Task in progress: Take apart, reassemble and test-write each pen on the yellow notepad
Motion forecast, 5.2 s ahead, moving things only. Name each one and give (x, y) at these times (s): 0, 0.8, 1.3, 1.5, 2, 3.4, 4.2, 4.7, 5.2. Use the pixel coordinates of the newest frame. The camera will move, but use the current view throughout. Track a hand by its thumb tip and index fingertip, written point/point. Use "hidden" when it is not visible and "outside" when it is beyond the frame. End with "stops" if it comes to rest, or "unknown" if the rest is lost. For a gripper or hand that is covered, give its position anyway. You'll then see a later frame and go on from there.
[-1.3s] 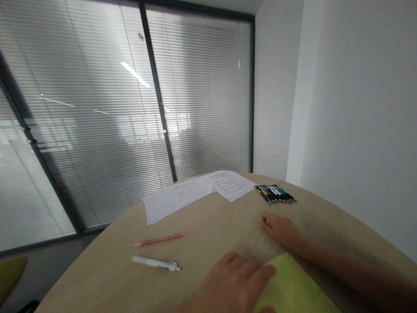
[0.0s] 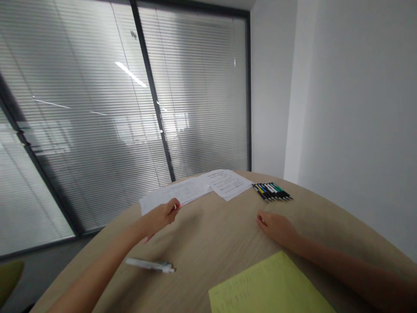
pink pen barrel: (163, 223) (172, 222) (172, 220) (173, 220) (171, 219) (240, 269) (252, 228) (257, 243) (280, 228)
left hand: (180, 211)/(178, 214) (167, 186)/(163, 203) (164, 187)/(160, 202) (159, 185)/(160, 201) (159, 185)/(155, 201) (241, 246)/(242, 233) (244, 253)/(244, 258) (254, 277)/(254, 290) (259, 301)/(263, 298)
right hand: (259, 219)/(262, 223) (260, 219)/(262, 223) (260, 220)/(262, 224) (260, 220)/(262, 224) (260, 220)/(262, 225) (249, 300)/(253, 305) (266, 209)/(258, 210) (272, 209)/(273, 228) (284, 190)/(295, 208)

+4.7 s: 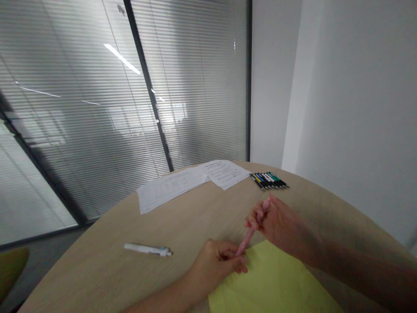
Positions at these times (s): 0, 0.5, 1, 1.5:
pink pen barrel: (251, 229) (274, 214) (263, 247) (261, 247)
left hand: (248, 260)/(247, 271) (252, 280)/(255, 278) (271, 312)/(259, 285) (265, 298)/(258, 285)
right hand: (266, 195)/(267, 214) (280, 178)/(290, 194) (261, 196)/(267, 220) (258, 203)/(265, 222)

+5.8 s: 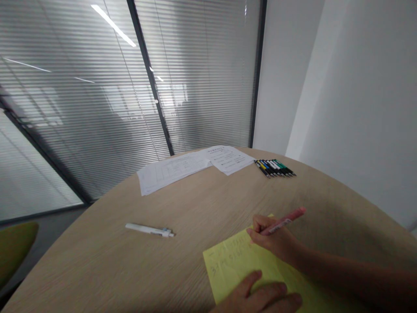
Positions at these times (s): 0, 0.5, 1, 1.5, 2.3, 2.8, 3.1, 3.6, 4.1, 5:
pink pen barrel: (280, 224) (288, 212) (281, 205) (280, 221) (291, 178) (288, 181) (268, 191) (248, 226) (240, 202) (240, 202)
right hand: (249, 232)/(261, 238) (250, 217)/(257, 220) (257, 199)/(261, 215) (258, 226)/(255, 234) (310, 150)/(299, 181) (298, 154)/(297, 183) (267, 187)/(271, 200) (250, 226)/(248, 228) (257, 192)/(261, 203) (260, 189)/(268, 203)

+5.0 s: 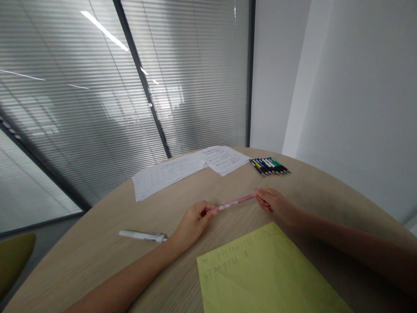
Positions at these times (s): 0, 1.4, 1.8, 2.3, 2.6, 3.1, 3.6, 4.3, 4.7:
pink pen barrel: (235, 203) (231, 201) (227, 200) (227, 199) (227, 200) (227, 199) (227, 200) (215, 194) (207, 189)
thin ink refill: hidden hidden hidden hidden hidden hidden hidden (242, 190) (237, 183)
left hand: (216, 211)/(217, 215) (213, 202)/(211, 210) (208, 198)/(206, 211) (207, 198)/(206, 211) (207, 198)/(206, 211) (206, 198)/(205, 210) (206, 198)/(205, 210) (194, 192)/(196, 206) (190, 190)/(191, 200)
right hand: (254, 189)/(263, 203) (251, 194)/(256, 207) (248, 198)/(249, 202) (248, 199)/(249, 199) (250, 196)/(254, 205) (251, 195)/(252, 204) (250, 196)/(252, 202) (254, 188)/(255, 191) (258, 182)/(260, 186)

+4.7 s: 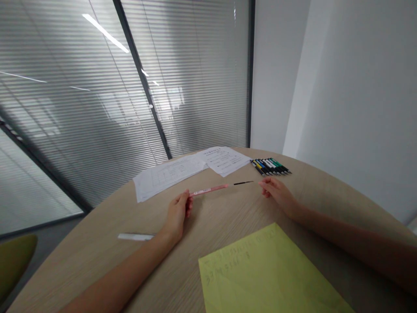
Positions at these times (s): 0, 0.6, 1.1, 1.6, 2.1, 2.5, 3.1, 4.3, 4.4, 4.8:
pink pen barrel: (208, 190) (213, 197) (211, 199) (210, 200) (211, 199) (212, 198) (217, 200) (231, 215) stops
pink pen tip cone: (261, 183) (260, 190) (254, 185) (243, 181) stops
thin ink refill: (238, 183) (239, 191) (239, 193) (239, 194) (239, 194) (242, 191) (242, 179) (240, 203) (240, 204) (235, 206)
left hand: (191, 191)/(192, 201) (197, 194)/(196, 207) (196, 196)/(197, 208) (197, 197)/(198, 208) (196, 197)/(197, 209) (196, 196)/(197, 208) (200, 197)/(201, 206) (218, 218)/(217, 214) (217, 218)/(218, 216) (219, 219)/(218, 220)
right hand: (260, 183)/(262, 186) (259, 189)/(260, 190) (254, 184)/(255, 186) (245, 180)/(245, 182) (251, 184)/(248, 185) (252, 189)/(251, 192) (254, 183)/(252, 184) (248, 201)/(249, 203) stops

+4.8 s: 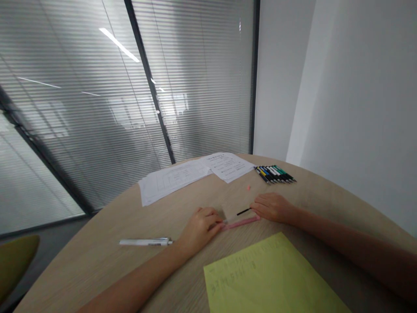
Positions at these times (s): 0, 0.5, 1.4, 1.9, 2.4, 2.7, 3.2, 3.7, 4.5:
pink pen barrel: (240, 223) (240, 233) (240, 233) (240, 233) (243, 235) (233, 209) (234, 211) (234, 212) (237, 200)
thin ink refill: (240, 213) (223, 199) (220, 198) (248, 203) (269, 204) (270, 201) (270, 199) (268, 203) (255, 181)
small metal pen spring: hidden (265, 196) (240, 192) (242, 193) (242, 193) (242, 193) (242, 193) (242, 193) hidden
left hand: (224, 225)/(223, 227) (212, 208)/(212, 216) (210, 207)/(211, 214) (228, 233)/(225, 230) (228, 234)/(227, 238) (218, 215)/(219, 218) (218, 216)/(219, 218) (219, 217)/(220, 220) (223, 212)/(222, 223)
right hand: (255, 209)/(255, 211) (256, 193)/(255, 194) (240, 193)/(234, 189) (258, 201)/(257, 201) (281, 203)/(278, 205) (283, 202)/(281, 204) (283, 200)/(281, 202) (282, 202)/(281, 205) (275, 222)/(263, 216)

